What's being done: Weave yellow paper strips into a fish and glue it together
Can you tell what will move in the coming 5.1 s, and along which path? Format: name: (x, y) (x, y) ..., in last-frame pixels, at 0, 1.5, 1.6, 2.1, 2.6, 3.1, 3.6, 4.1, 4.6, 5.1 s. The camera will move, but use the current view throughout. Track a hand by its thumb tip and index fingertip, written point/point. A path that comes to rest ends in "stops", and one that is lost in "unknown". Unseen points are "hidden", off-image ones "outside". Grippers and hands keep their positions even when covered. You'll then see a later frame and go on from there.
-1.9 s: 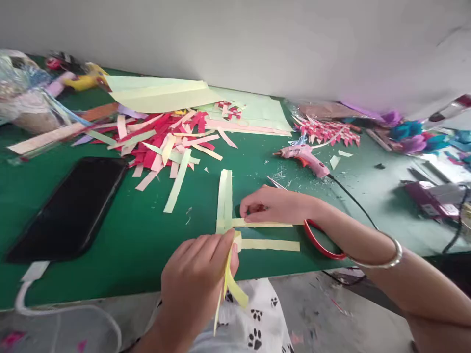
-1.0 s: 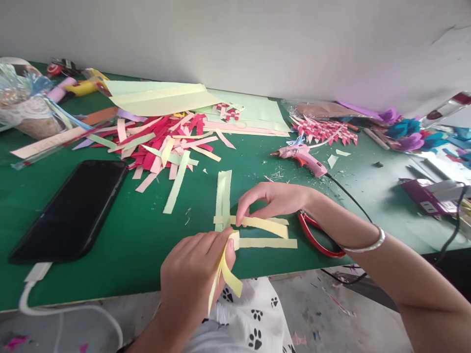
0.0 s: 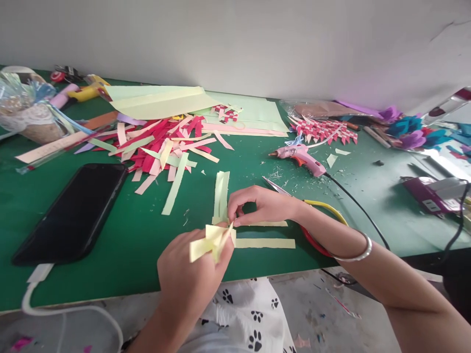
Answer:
folded pale green paper strip: (175, 184) (175, 184) (175, 184) (168, 185) (168, 180) (166, 180) (198, 123) (265, 181) (252, 241) (255, 264)
left hand: (226, 230)/(219, 234) (227, 224)/(220, 241) (227, 225)/(221, 238) (226, 226)/(219, 242) (224, 224)/(216, 244) (223, 226)/(215, 244) (223, 224)/(213, 246) (225, 225)/(215, 247) (225, 225)/(216, 245) (227, 225)/(213, 251)
right hand: (235, 226)/(233, 227) (226, 177)/(217, 183) (213, 165)/(196, 171) (190, 162)/(184, 163) (202, 160)/(196, 159) (190, 167)/(186, 167) (215, 143)/(218, 148) (275, 181)/(274, 179) (262, 254)/(250, 256) (260, 264)/(244, 268)

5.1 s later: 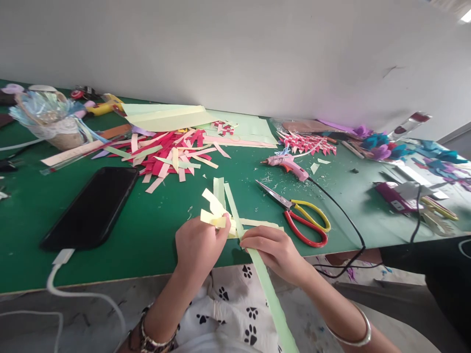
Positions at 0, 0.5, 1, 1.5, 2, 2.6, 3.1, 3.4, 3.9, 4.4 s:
folded pale green paper strip: (249, 245) (244, 248) (247, 254) (247, 255) (246, 255) (254, 250) (250, 228) (245, 216) (233, 214) (235, 214)
left hand: (226, 216)/(213, 241) (228, 218)/(222, 229) (220, 228)/(228, 235) (214, 219)/(223, 234) (212, 216)/(224, 235) (212, 216)/(224, 234) (212, 217)/(224, 233) (211, 217)/(223, 235) (226, 227)/(233, 232) (219, 233)/(225, 220)
right hand: (253, 246)/(240, 250) (247, 247)/(238, 252) (251, 249)/(242, 251) (250, 248)/(246, 251) (251, 248)/(245, 251) (248, 252)/(243, 251) (246, 232)/(242, 235) (237, 228)/(239, 216) (252, 222)/(249, 216) (265, 237)/(258, 229)

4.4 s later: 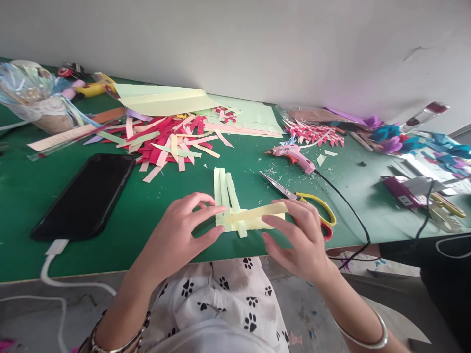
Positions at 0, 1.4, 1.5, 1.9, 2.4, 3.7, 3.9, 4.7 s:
folded pale green paper strip: (236, 205) (236, 205) (236, 205) (236, 205) (236, 205) (256, 221) (233, 213) (260, 224)
left hand: (220, 226)/(226, 212) (229, 228)/(229, 221) (228, 227)/(228, 221) (235, 228)/(230, 220) (223, 211)/(222, 225) (228, 213)/(232, 219) (226, 215)/(230, 218) (225, 201)/(228, 209)
right hand: (270, 231)/(263, 223) (255, 228)/(253, 215) (260, 220)/(255, 217) (243, 205)/(230, 205) (246, 204)/(234, 187) (255, 235)/(251, 232) (245, 250)/(238, 243) (248, 224)/(246, 221)

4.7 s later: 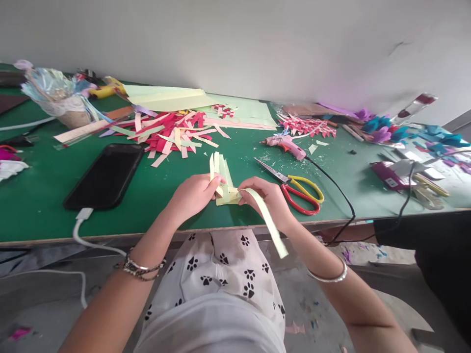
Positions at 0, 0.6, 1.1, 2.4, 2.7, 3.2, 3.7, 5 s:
woven yellow and green paper strips: (224, 192) (229, 195) (235, 195) stops
folded pale green paper strip: (252, 195) (257, 209) (293, 196) (241, 162) stops
left hand: (221, 178)/(225, 188) (224, 186)/(225, 192) (238, 202)/(229, 195) (235, 198)/(230, 192) (235, 198)/(230, 191) (236, 197)/(231, 191) (233, 200)/(236, 192) (221, 189)/(233, 184)
right hand: (241, 195)/(239, 194) (256, 208)/(250, 211) (285, 197)/(284, 198) (260, 199)/(259, 194) (260, 205)/(261, 190) (270, 193)/(262, 193) (259, 186)/(244, 185) (261, 194)/(253, 173)

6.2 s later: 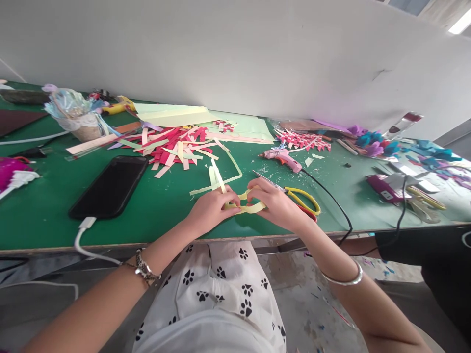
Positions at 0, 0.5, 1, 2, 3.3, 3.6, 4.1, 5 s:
left hand: (241, 208)/(237, 209) (234, 200)/(239, 203) (228, 194)/(237, 195) (233, 204)/(238, 202) (231, 203)/(237, 204) (230, 204)/(237, 204) (231, 204)/(237, 204) (232, 199)/(225, 214)
right hand: (254, 205)/(249, 204) (249, 218)/(247, 205) (254, 209)/(253, 205) (270, 206)/(255, 203) (262, 209)/(252, 205) (266, 201)/(248, 202) (260, 207)/(253, 212) (247, 186)/(238, 191)

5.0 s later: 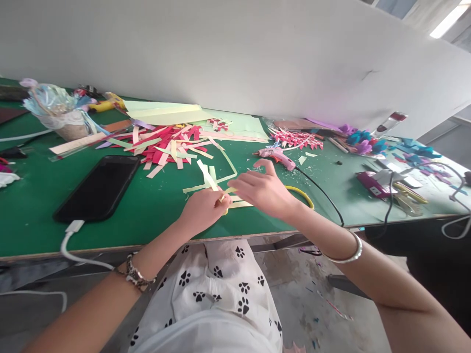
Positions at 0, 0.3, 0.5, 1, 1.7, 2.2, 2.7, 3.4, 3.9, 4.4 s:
woven yellow and green paper strips: (230, 198) (229, 199) (229, 198) (222, 194) (218, 189) (218, 191) stops
folded pale green paper strip: (234, 174) (234, 174) (234, 174) (234, 174) (233, 169) (245, 172) (246, 210) (233, 221) (236, 210) (234, 212)
left hand: (228, 198)/(221, 213) (226, 195)/(230, 201) (226, 196)/(230, 201) (227, 201)/(224, 207) (223, 191)/(227, 199) (223, 191)/(228, 199) unknown
right hand: (243, 185)/(234, 190) (249, 201)/(244, 187) (255, 198)/(243, 192) (244, 182)/(232, 188) (232, 167)/(234, 165) (243, 178)/(240, 168) (250, 213)/(246, 215) (239, 221)/(232, 221) stops

